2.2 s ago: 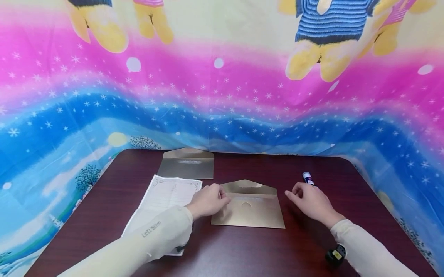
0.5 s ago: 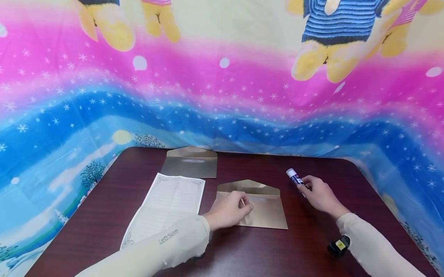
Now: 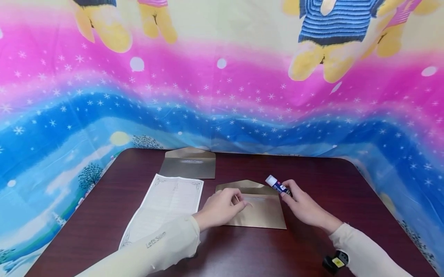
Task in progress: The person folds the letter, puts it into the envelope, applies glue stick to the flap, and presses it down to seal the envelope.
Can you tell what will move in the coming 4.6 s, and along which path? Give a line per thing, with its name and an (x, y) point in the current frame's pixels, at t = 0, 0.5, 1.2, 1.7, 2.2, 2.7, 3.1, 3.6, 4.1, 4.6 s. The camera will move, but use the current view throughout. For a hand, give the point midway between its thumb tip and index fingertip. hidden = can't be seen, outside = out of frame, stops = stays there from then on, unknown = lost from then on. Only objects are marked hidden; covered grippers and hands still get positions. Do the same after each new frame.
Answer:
blue and white glue stick: (279, 186) (262, 198) (255, 210) (258, 220) (260, 223) (260, 226) (260, 228) (261, 226) (267, 214) (272, 207)
translucent glue stick cap: (271, 180) (251, 192) (242, 206) hidden hidden hidden hidden hidden (221, 197) (211, 183)
left hand: (248, 205) (243, 196) (250, 209) (253, 223) (251, 222) (253, 231) (254, 235) (254, 231) (231, 194) (219, 186)
right hand: (283, 190) (264, 202) (254, 214) (250, 224) (254, 231) (256, 237) (260, 239) (257, 234) (262, 219) (266, 212)

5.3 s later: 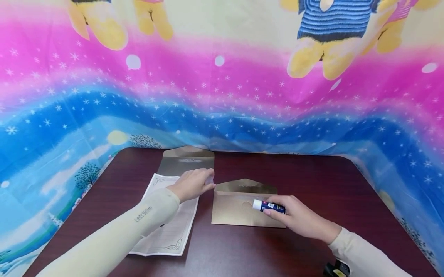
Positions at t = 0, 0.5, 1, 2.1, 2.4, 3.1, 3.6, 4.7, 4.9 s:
blue and white glue stick: (271, 207) (271, 208) (271, 210) (269, 208) (268, 204) (260, 190) (249, 193) (241, 192) (240, 193)
translucent glue stick cap: (210, 179) (210, 186) (208, 190) stops
left hand: (216, 184) (212, 189) (210, 193) (215, 182) (218, 179) (239, 197) (249, 196) (242, 190) (241, 190)
right hand: (265, 211) (265, 213) (265, 214) (264, 213) (262, 209) (258, 193) (248, 194) (254, 202) (254, 199)

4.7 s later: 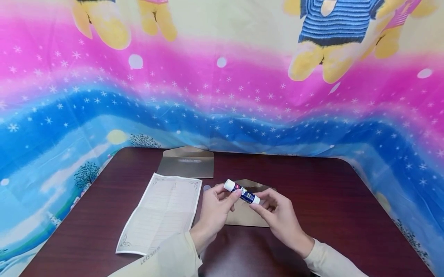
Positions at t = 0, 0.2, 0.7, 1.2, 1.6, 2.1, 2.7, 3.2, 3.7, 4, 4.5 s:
blue and white glue stick: (242, 192) (241, 193) (242, 195) (243, 196) (244, 197) (243, 197) (260, 190) (262, 188) (258, 188) (256, 185) (254, 186)
left hand: (243, 190) (242, 190) (243, 192) (244, 193) (245, 194) (245, 194) (240, 187) (227, 194) (225, 207) (226, 211) (226, 212)
right hand: (254, 202) (254, 199) (255, 203) (256, 206) (256, 206) (256, 208) (267, 192) (269, 190) (264, 189) (262, 187) (259, 186)

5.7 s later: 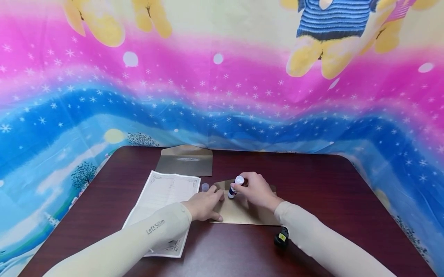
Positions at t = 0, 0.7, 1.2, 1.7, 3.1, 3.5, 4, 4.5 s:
blue and white glue stick: (234, 189) (234, 190) (244, 190) (254, 191) (237, 190) (244, 189) (258, 190) (267, 189)
right hand: (235, 186) (237, 189) (247, 190) (258, 190) (239, 189) (247, 187) (260, 189) (268, 187)

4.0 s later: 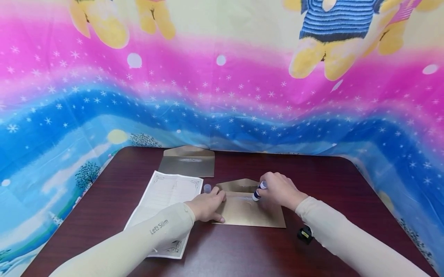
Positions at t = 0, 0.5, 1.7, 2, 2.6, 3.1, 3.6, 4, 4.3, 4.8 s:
blue and white glue stick: (260, 191) (269, 190) (268, 180) (265, 178) (255, 178) (243, 185) (243, 191) (247, 198) (246, 200) (247, 201)
left hand: (226, 213) (227, 213) (227, 213) (228, 211) (242, 195) (247, 186) (246, 184) (251, 192) (250, 194) (251, 196)
right hand: (262, 190) (271, 189) (274, 179) (271, 177) (263, 181) (251, 195) (247, 208) (250, 219) (246, 215) (247, 220)

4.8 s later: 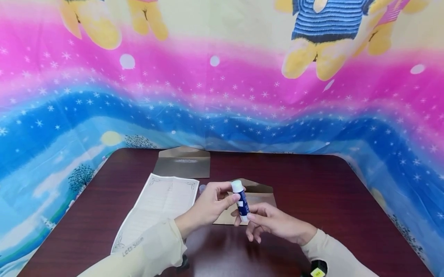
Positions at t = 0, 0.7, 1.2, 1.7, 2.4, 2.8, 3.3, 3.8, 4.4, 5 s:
blue and white glue stick: (241, 201) (242, 203) (241, 200) (238, 195) (249, 189) (250, 190) (249, 191) (250, 193) (250, 190) (245, 194)
translucent glue stick cap: (203, 189) (203, 189) (203, 189) (203, 189) (203, 189) (203, 189) (204, 188) (207, 192) (215, 184) (220, 190)
left hand: (246, 195) (246, 196) (243, 194) (240, 192) (225, 184) (214, 180) (208, 188) (206, 193) (219, 186) (224, 193)
right hand: (242, 219) (245, 221) (245, 218) (243, 201) (256, 197) (257, 197) (257, 200) (258, 200) (259, 196) (253, 197)

